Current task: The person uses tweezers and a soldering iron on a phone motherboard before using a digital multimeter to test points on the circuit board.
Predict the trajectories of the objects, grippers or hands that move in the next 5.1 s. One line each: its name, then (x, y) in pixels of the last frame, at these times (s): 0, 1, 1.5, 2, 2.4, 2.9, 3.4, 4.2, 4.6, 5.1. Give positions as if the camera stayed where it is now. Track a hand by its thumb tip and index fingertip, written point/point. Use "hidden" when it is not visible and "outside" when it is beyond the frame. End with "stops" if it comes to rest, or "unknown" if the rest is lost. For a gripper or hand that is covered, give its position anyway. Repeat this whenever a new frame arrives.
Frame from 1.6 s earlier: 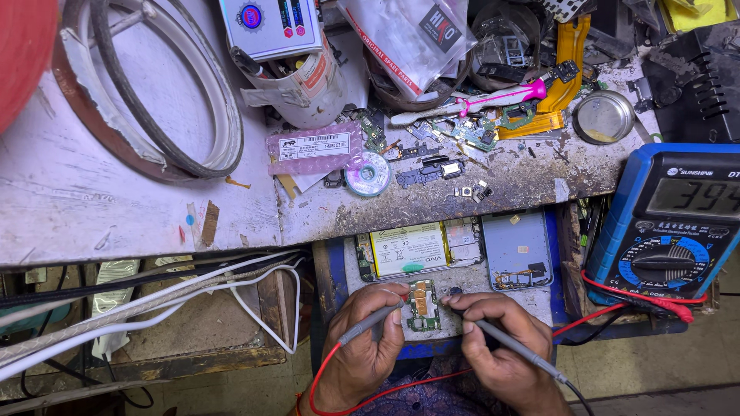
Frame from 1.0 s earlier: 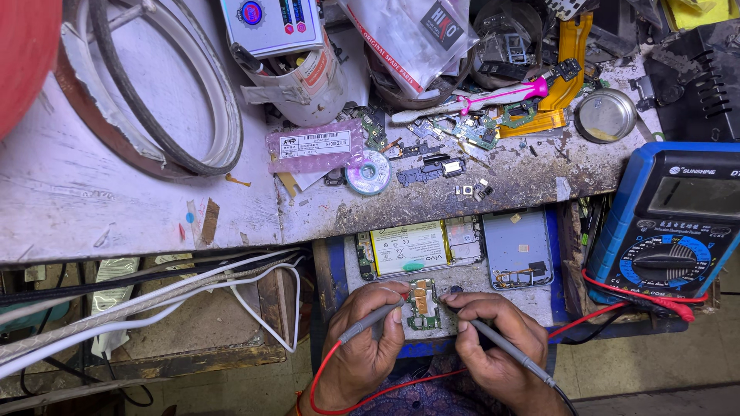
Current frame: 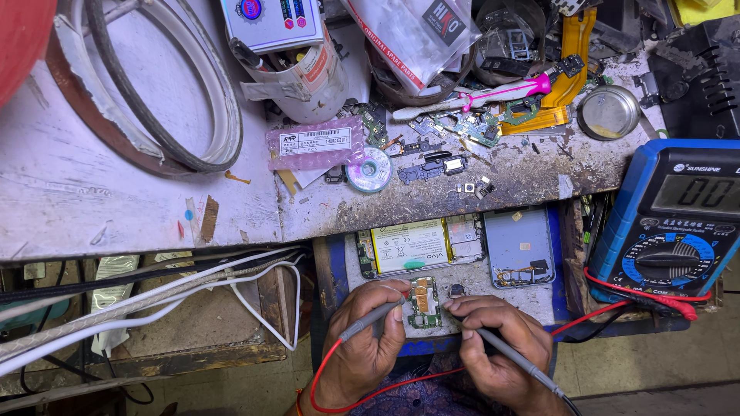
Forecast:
grey multimeter probe with black lead: (509, 352) (507, 356) (505, 356) (503, 355) (503, 356) (502, 355) (518, 346) (504, 391) stops

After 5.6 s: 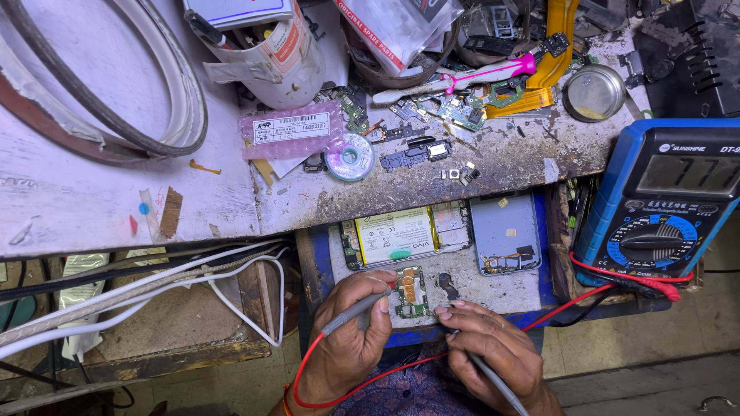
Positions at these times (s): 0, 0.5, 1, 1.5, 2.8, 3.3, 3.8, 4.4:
grey multimeter probe with black lead: (493, 378) (529, 364) (521, 342) (524, 339) (518, 333) (504, 332) (501, 333) (494, 341)
right hand: (450, 337)/(455, 334) (471, 336)/(474, 331) (470, 325)/(469, 312) (475, 325)/(470, 308) (461, 313)/(457, 299) (455, 313)/(450, 296) (452, 312)/(448, 295) (449, 318)/(443, 302)

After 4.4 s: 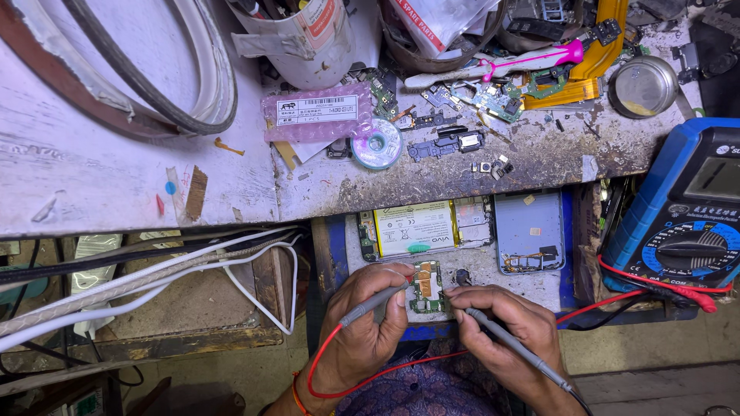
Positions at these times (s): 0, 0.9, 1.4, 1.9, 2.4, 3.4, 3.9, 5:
grey multimeter probe with black lead: (510, 342) (503, 340) (506, 340) (515, 338) (511, 341) (500, 342) (539, 334) (526, 321)
right hand: (464, 315)/(460, 298) (458, 312)/(458, 297) (460, 313)/(460, 299) (465, 311)/(463, 296) (463, 314)/(460, 297) (456, 312)/(456, 297) (476, 311)/(475, 300) (468, 301)/(469, 280)

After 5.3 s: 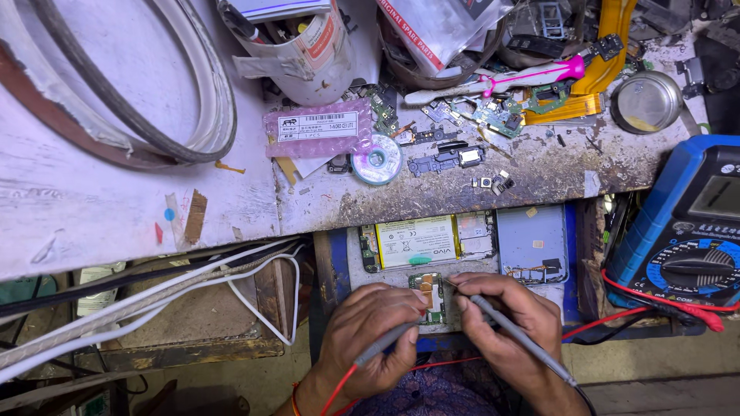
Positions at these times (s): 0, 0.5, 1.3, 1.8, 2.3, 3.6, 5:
grey multimeter probe with red tip and red lead: (390, 339) (394, 329) (391, 326) (392, 323) (390, 323) (390, 323) (388, 312)
left hand: (414, 323)/(412, 309) (419, 318)/(418, 304) (418, 318)/(417, 302) (419, 316)/(416, 300) (417, 314)/(415, 298) (417, 316)/(416, 300) (420, 306)/(419, 291)
right hand: (463, 304)/(463, 286) (459, 298)/(463, 281) (458, 298)/(463, 281) (459, 298)/(462, 281) (459, 300)/(461, 283) (462, 311)/(466, 302) (462, 306)/(474, 302)

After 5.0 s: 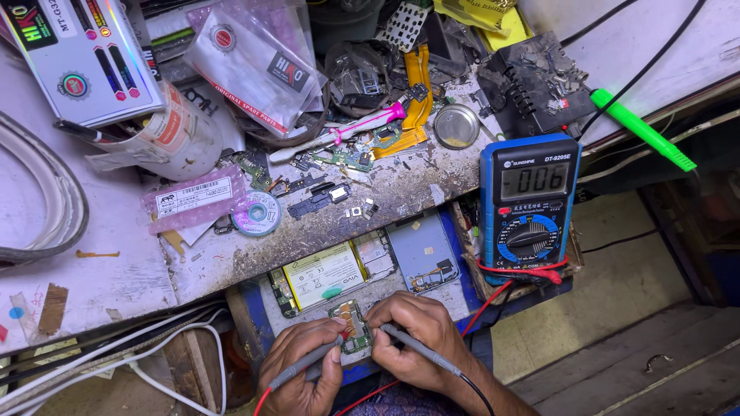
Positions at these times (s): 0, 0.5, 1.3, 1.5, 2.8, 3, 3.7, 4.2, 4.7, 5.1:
grey multimeter probe with red tip and red lead: (308, 362) (303, 362) (303, 359) (290, 375) (306, 367) (310, 361) (317, 358) (289, 372) (227, 400) (293, 350)
grey multimeter probe with black lead: (416, 346) (414, 347) (431, 341) (433, 336) (424, 329) (421, 328) (422, 327) (427, 316) (434, 307) (425, 319)
left hand: (337, 346)/(332, 332) (335, 344)/(330, 332) (335, 339)/(331, 329) (315, 346)/(309, 335) (323, 335)/(319, 324) (330, 334)/(319, 319) (338, 334)/(322, 316) (304, 334)/(297, 316) (264, 380)/(265, 340) (322, 329)/(311, 318)
right hand: (376, 333)/(383, 325) (376, 335)/(381, 325) (385, 332)/(387, 321) (381, 329)/(383, 318) (379, 315)/(377, 302) (375, 314)/(374, 299) (376, 311)/(374, 297) (385, 303)/(383, 287) (396, 292)/(397, 272) (380, 308)/(379, 295)

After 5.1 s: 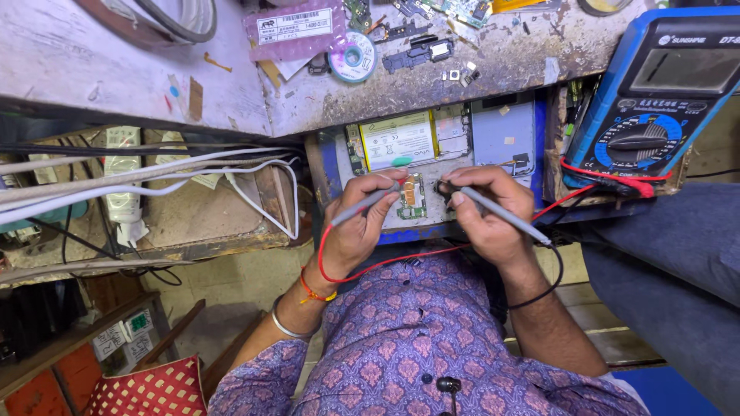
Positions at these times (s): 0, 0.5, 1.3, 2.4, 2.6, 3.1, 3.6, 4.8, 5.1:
grey multimeter probe with red tip and red lead: (365, 203) (373, 200) (379, 196) stops
grey multimeter probe with black lead: (501, 211) (492, 217) (484, 222) stops
right hand: (457, 190)/(459, 177) (447, 195)/(452, 185) (443, 199)/(449, 190) stops

